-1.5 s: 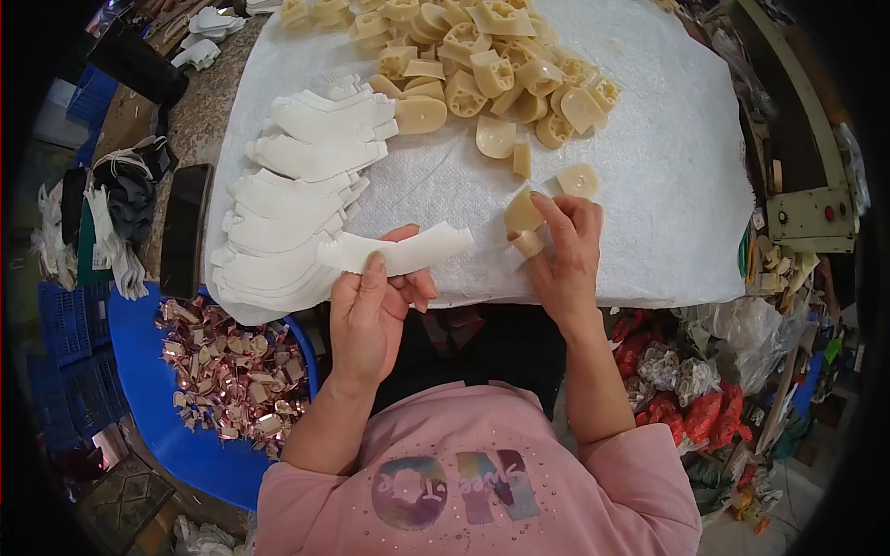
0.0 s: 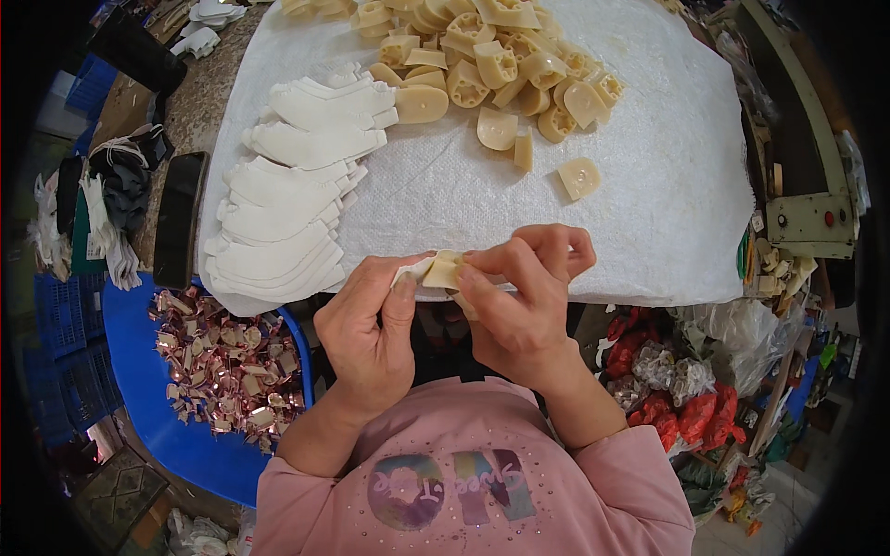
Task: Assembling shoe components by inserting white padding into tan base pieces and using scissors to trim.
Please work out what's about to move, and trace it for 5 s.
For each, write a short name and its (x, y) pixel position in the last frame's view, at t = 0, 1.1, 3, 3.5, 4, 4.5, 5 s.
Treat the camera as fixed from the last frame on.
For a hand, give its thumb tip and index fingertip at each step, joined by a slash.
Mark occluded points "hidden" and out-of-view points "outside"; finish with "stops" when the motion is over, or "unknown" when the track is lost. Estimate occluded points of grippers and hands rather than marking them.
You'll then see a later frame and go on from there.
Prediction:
white padding strip with metallic pink face: (413, 271) hidden (457, 324) (452, 276) (466, 291) (450, 294) (450, 282)
tan plastic heel piece: (444, 271) (453, 294) hidden (467, 290) (485, 307) (475, 281) (456, 310)
left hand: (406, 275)/(419, 262) (460, 293)/(444, 294) (457, 325)/(444, 327) (459, 292)/(453, 272) (471, 299)/(457, 282) (441, 322)/(447, 251) (436, 303)/(450, 239)
right hand: (470, 295)/(464, 284) (469, 316)/(452, 305) (462, 313)/(452, 261) (474, 292)/(469, 267) (481, 297)/(488, 291) (474, 306)/(482, 240) (465, 304)/(455, 269)

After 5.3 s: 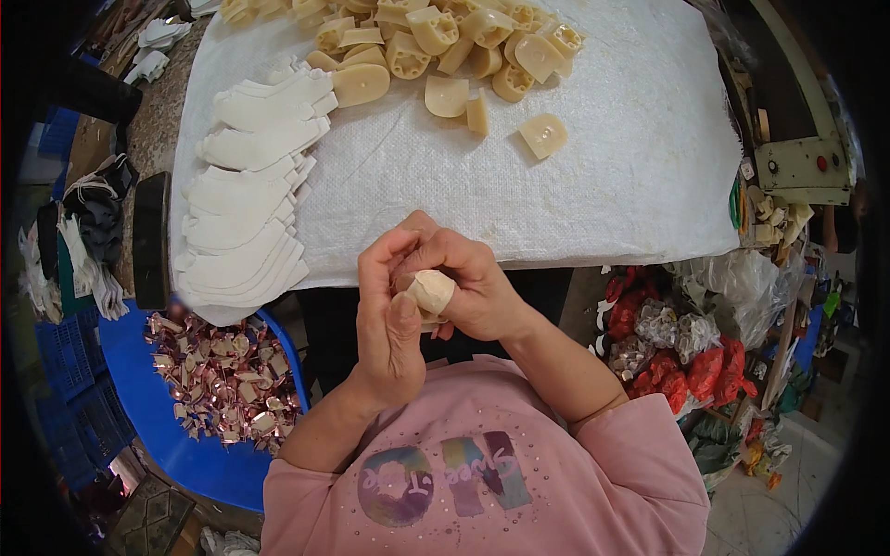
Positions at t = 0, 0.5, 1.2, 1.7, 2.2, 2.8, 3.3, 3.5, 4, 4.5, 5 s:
white padding strip with metallic pink face: (400, 267) (389, 272) (418, 256) (423, 296) (433, 240) (432, 262) (376, 227) (412, 229) (389, 233) (370, 257) (375, 262)
tan plastic heel piece: (430, 320) (429, 297) (427, 266) (422, 273) (427, 269) (417, 250) (389, 245) (422, 248) (405, 252) (394, 267) (401, 268)
green and yellow handled scissors: (737, 204) (737, 204) (737, 204) (737, 204) (737, 204) (737, 204) (734, 189) (740, 194) (755, 228) (510, 286) (510, 283)
left hand: (399, 301)/(405, 225) (383, 272)/(370, 213) (441, 303)/(401, 217) (438, 281)/(422, 243) (439, 266)/(408, 247) (430, 252)/(410, 206) (381, 246)/(390, 195) (407, 255)/(426, 206) (383, 251)/(409, 202) (390, 290)/(384, 225) (403, 291)/(390, 221)
right hand: (409, 289)/(398, 281) (414, 290)/(382, 253) (429, 271)/(427, 239) (435, 255)/(437, 249) (449, 241)/(425, 232) (466, 256)/(458, 213) (734, 203)/(745, 196) (740, 210)/(748, 201) (756, 227)/(772, 220) (528, 326)/(524, 251) (527, 324)/(517, 253)

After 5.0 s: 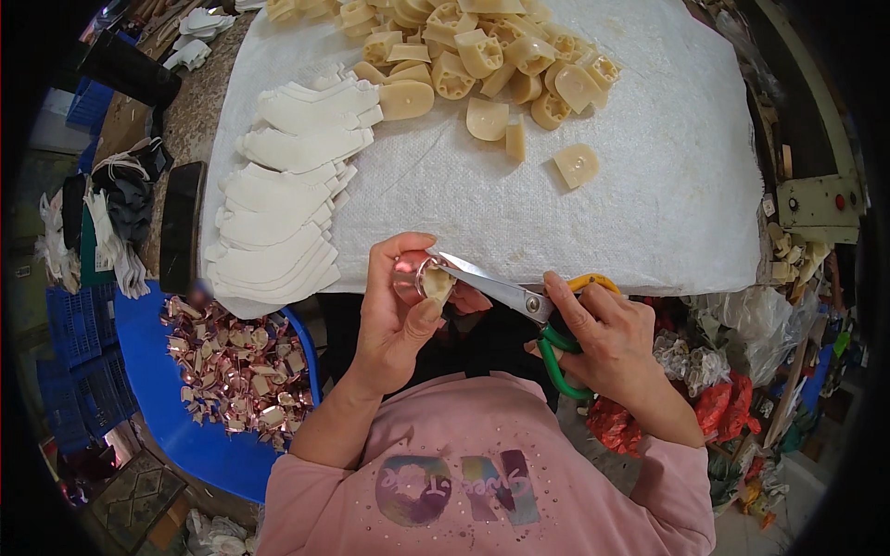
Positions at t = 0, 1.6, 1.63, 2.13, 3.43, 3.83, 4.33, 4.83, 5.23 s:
white padding strip with metallic pink face: (409, 274) (422, 314) (414, 311) (323, 318) hidden hidden hidden hidden hidden
tan plastic heel piece: (434, 282) (425, 335) (415, 333) (340, 334) hidden hidden hidden hidden hidden
green and yellow handled scissors: (535, 306) (535, 333) (537, 333) (711, 230) (740, 227) stops
white padding strip with metallic pink face: hidden hidden hidden hidden (270, 211) (250, 223) (288, 263) (377, 282) (410, 241)
tan plastic heel piece: (576, 165) (576, 165) (576, 165) (576, 165) (576, 165) (576, 165) (576, 165) (576, 165) (582, 183)
left hand: (435, 305)/(426, 236) (398, 314)/(446, 303) (393, 313)/(442, 303) (321, 336)/(354, 298) (272, 273)/(267, 253) (279, 271)/(271, 262) (280, 277)/(272, 262) (421, 302)/(418, 268) (392, 246)/(424, 227)
right hand: (545, 345)/(543, 276) (535, 359)/(539, 303) (535, 363)/(539, 306) (698, 244)/(723, 217) (360, 230)/(316, 212) (268, 211)/(242, 200) (319, 242)/(292, 234) (413, 293)/(384, 273) (599, 201)/(582, 158)

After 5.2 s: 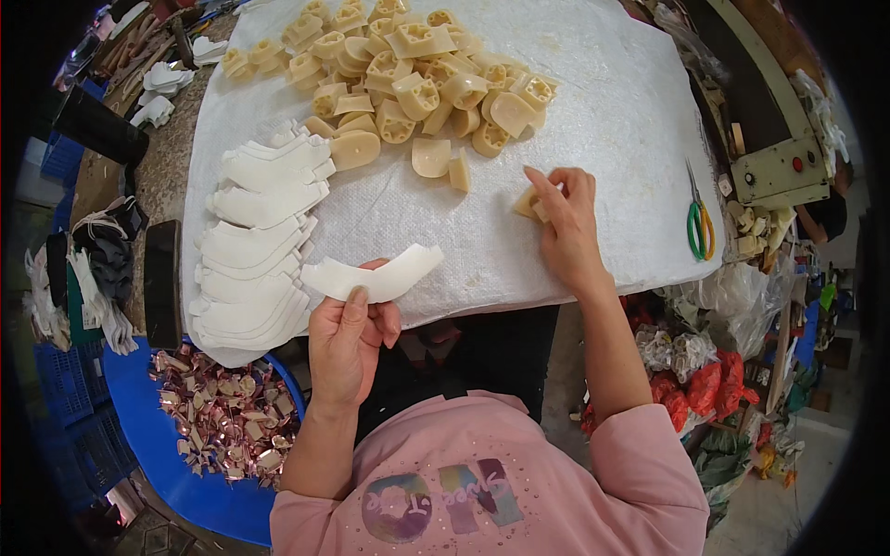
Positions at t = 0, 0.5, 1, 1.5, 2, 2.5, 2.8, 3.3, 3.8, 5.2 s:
white padding strip with metallic pink face: (373, 281) (371, 287) (356, 305) (354, 310) (381, 315) (407, 318) (403, 305) (396, 281) (442, 308) (420, 296)
tan plastic heel piece: (530, 203) (446, 299) (411, 321) (403, 310) (400, 303) (419, 315) (401, 314) (369, 312) (439, 325) (438, 315)
left hand: (357, 287)/(384, 266) (360, 294)/(385, 264) (368, 320)/(399, 283) (369, 324)/(388, 285) (379, 320)/(380, 298) (408, 325)/(401, 305) (423, 335)/(402, 337) (370, 329)/(360, 333) (427, 344)/(426, 342) (427, 309)/(417, 303)
right hand: (549, 217)/(526, 180) (452, 308)/(461, 278) (424, 313)/(420, 307) (417, 310)/(413, 298) (428, 325)/(424, 325) (430, 330)/(421, 320) (433, 350)/(417, 341) (428, 348)/(426, 318) (481, 319)/(453, 306) (445, 299)/(439, 287)

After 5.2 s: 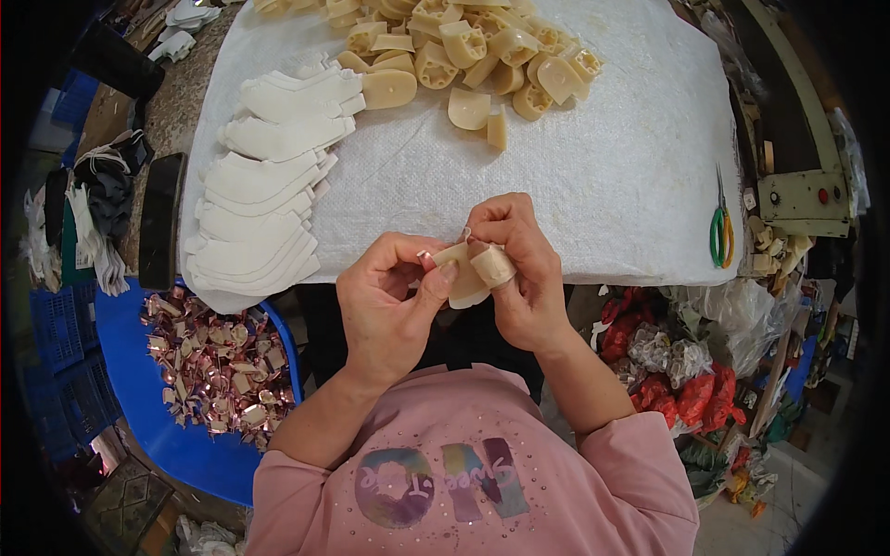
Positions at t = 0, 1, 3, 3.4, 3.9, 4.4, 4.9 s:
white padding strip with metallic pink face: (445, 250) (443, 266) (440, 259) (437, 296) (453, 260) (448, 245) (438, 254)
tan plastic heel piece: (460, 274) (470, 257) (447, 272) (448, 276) (450, 287) (438, 274) (412, 266)
left hand: (450, 266)/(439, 258) (423, 289)/(431, 225) (453, 310)/(423, 221) (445, 293)/(439, 241) (467, 296)/(436, 255) (460, 272)/(418, 252) (437, 280)/(410, 247)
right hand: (471, 258)/(466, 243) (470, 280)/(476, 212) (433, 283)/(446, 257) (465, 233)/(453, 249) (477, 249)/(448, 255) (476, 242)/(442, 238) (448, 262)/(425, 226)

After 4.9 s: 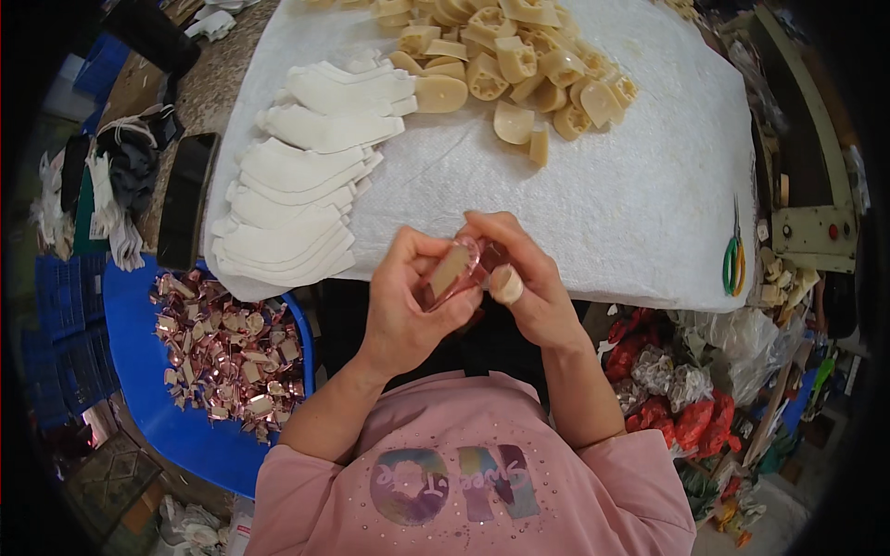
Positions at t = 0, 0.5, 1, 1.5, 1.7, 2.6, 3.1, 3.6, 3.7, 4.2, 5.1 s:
white padding strip with metallic pink face: (476, 261) (446, 271) (190, 351) hidden hidden hidden hidden hidden hidden hidden hidden
tan plastic heel piece: (449, 271) (440, 283) (193, 357) hidden hidden hidden hidden hidden hidden hidden hidden
white padding strip with metallic pink face: hidden hidden (301, 169) (301, 169) (294, 167) (331, 145) (427, 260) (404, 232) (407, 232) (416, 238) (422, 264)
tan plastic heel piece: (538, 147) (538, 147) (538, 147) (538, 147) (538, 147) (538, 147) (538, 147) (527, 184) (536, 190) (560, 261) (471, 280)
tan plastic heel piece: (513, 124) (513, 124) (513, 124) (513, 124) (513, 124) (513, 124) (513, 124) (524, 139) (497, 124) stops
left hand: (472, 287)/(447, 253) (442, 301)/(429, 280) (198, 356)/(178, 343) (259, 239)/(249, 210) (286, 223)/(278, 196) (293, 224)/(277, 199) (417, 276)/(429, 228) (399, 231)/(426, 207) (395, 226)/(428, 204) (400, 238)/(435, 216) (433, 278)/(465, 251)
right hand: (486, 270)/(464, 233) (434, 289)/(448, 262) (381, 198)/(363, 166) (343, 164)/(314, 141) (304, 164)/(275, 149) (350, 98)/(335, 84) (419, 244)/(391, 226) (539, 186)/(528, 148) (549, 204)/(537, 163) (560, 268)/(575, 241) (480, 280)/(495, 267)

